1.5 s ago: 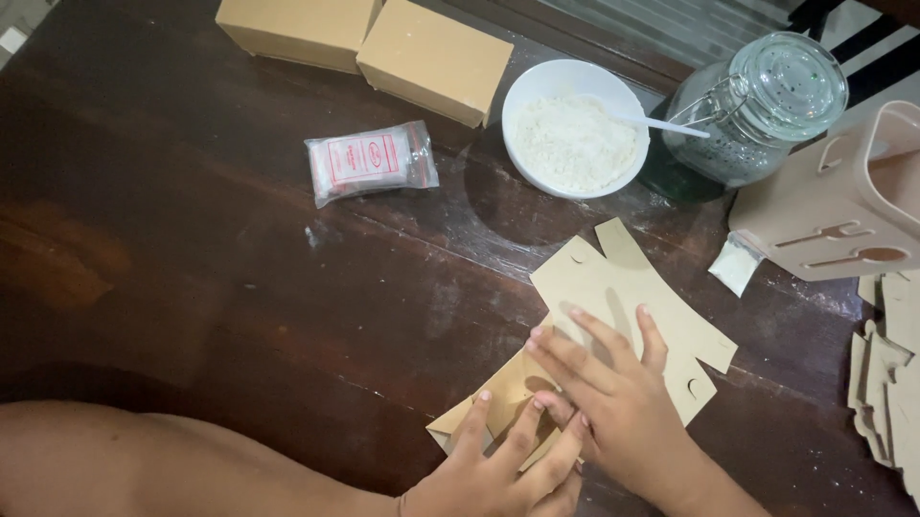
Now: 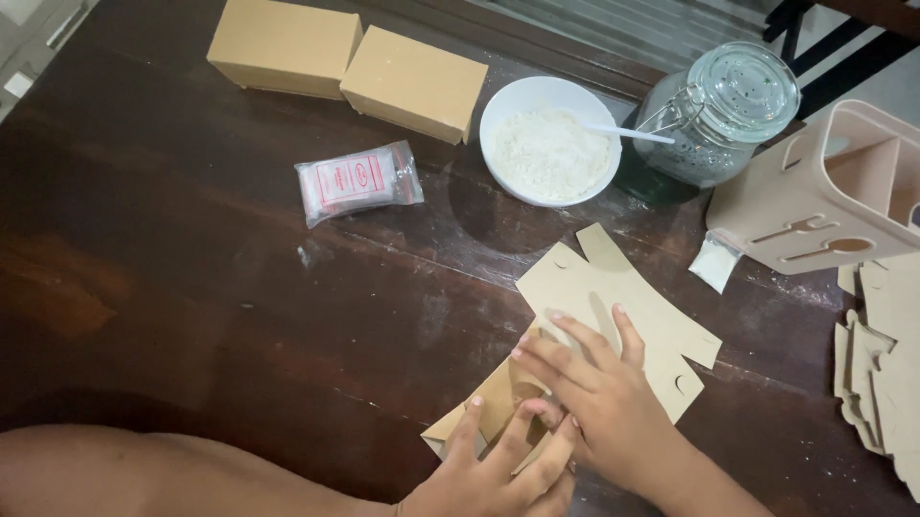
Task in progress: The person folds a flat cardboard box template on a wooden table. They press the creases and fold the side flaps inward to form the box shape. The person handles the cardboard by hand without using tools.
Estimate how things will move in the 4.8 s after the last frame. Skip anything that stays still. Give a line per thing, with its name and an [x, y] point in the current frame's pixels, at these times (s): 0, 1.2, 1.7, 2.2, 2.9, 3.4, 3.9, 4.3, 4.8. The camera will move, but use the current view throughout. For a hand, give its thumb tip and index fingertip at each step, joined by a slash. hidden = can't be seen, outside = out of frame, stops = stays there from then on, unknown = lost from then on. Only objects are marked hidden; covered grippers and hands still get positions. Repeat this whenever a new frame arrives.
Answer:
left hand: [569, 476]/[562, 459] [566, 477]/[558, 456] [563, 470]/[555, 462] [565, 469]/[555, 458] [563, 470]/[557, 460] [554, 481]/[554, 405] [536, 448]/[556, 411] [545, 447]/[555, 414] [534, 510]/[558, 417]
right hand: [532, 399]/[517, 366] [531, 395]/[527, 344] [530, 394]/[526, 341] [530, 394]/[522, 340] [530, 387]/[531, 319] [553, 389]/[528, 320] [547, 375]/[530, 325] [548, 388]/[524, 338] [545, 379]/[529, 339]

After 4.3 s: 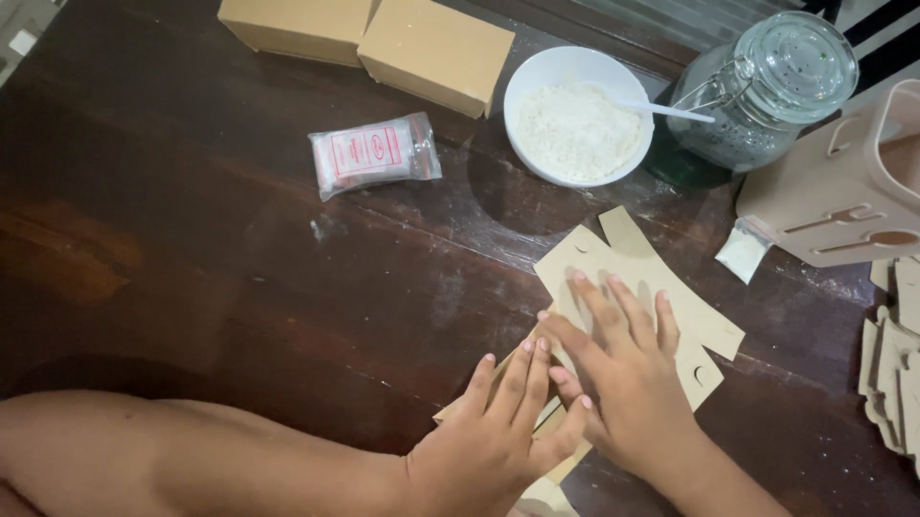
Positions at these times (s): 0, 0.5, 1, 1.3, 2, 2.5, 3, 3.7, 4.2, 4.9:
left hand: [562, 434]/[574, 402] [546, 495]/[575, 404] [536, 498]/[566, 409] [541, 500]/[571, 399] [538, 500]/[564, 404] [537, 498]/[566, 402] [536, 501]/[566, 403] [540, 499]/[563, 404] [549, 487]/[566, 397] [577, 389]/[574, 377]
right hand: [566, 374]/[542, 323] [563, 365]/[547, 324] [567, 367]/[536, 334] [565, 359]/[543, 321] [572, 358]/[546, 319] [572, 356]/[548, 312] [576, 358]/[549, 315] [575, 368]/[539, 339] [576, 371]/[540, 337] [578, 385]/[544, 325]

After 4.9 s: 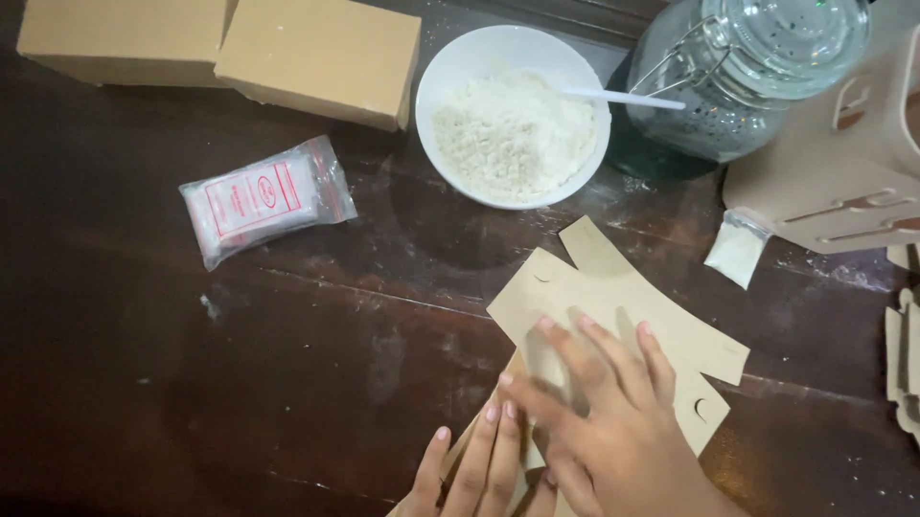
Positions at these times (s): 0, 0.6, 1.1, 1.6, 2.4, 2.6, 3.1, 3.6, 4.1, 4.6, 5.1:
flat brown cardboard box template: [569, 393] [568, 393] [563, 400] [563, 405] [561, 406] stops
left hand: [554, 453]/[546, 449] [553, 463]/[546, 447] [551, 506]/[543, 475] [545, 500]/[538, 487] [544, 503]/[535, 491] [544, 509]/[524, 495] [547, 509]/[531, 486] [540, 509]/[536, 490] [535, 509]/[536, 494] [537, 501]/[535, 496] [538, 496]/[536, 496]
right hand: [556, 444]/[504, 384] [558, 438]/[499, 386] [561, 418]/[519, 361] [554, 433]/[500, 379] [551, 422]/[511, 366] [548, 440]/[492, 401] [537, 446]/[492, 399] [534, 439]/[493, 403] [534, 428]/[502, 398] [542, 422]/[499, 374] [537, 426]/[506, 373]

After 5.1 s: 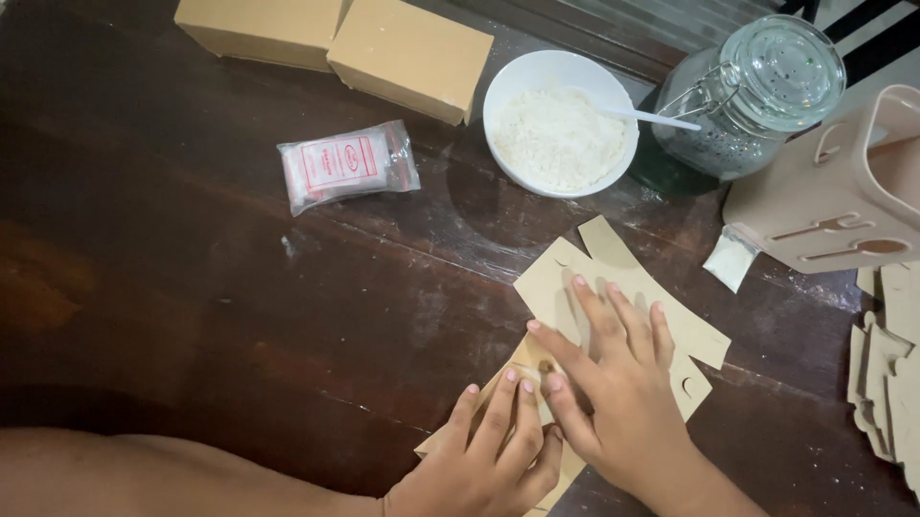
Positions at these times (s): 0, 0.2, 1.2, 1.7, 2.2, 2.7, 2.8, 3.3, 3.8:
right hand: [554, 377]/[531, 332] [543, 390]/[521, 358] [553, 372]/[532, 335] [552, 374]/[529, 338] [551, 379]/[527, 348] [547, 385]/[526, 343] [548, 379]/[534, 329] [546, 382]/[531, 331] [546, 378]/[535, 320]

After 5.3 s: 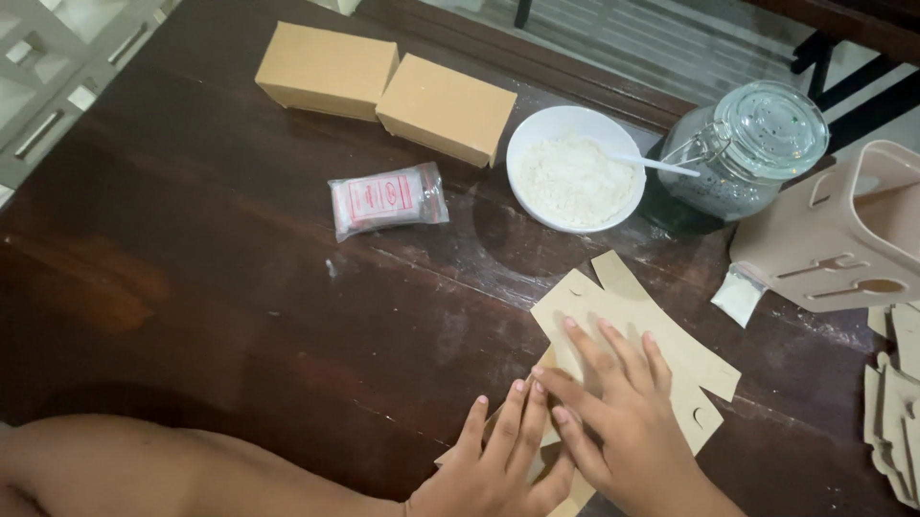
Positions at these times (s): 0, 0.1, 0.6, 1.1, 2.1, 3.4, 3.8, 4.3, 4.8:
left hand: [574, 458]/[559, 433] [572, 456]/[563, 444] [575, 458]/[560, 448] [570, 450]/[559, 450] [562, 468]/[560, 441] [566, 468]/[548, 453] [566, 472]/[551, 454] [565, 476]/[558, 452] outside/[567, 446]
right hand: [558, 411]/[535, 377] [566, 396]/[544, 364] [562, 399]/[541, 373] [566, 397]/[544, 363] [558, 411]/[538, 377] [561, 423]/[533, 381] [556, 433]/[534, 374] [561, 430]/[546, 366] [564, 419]/[551, 358]

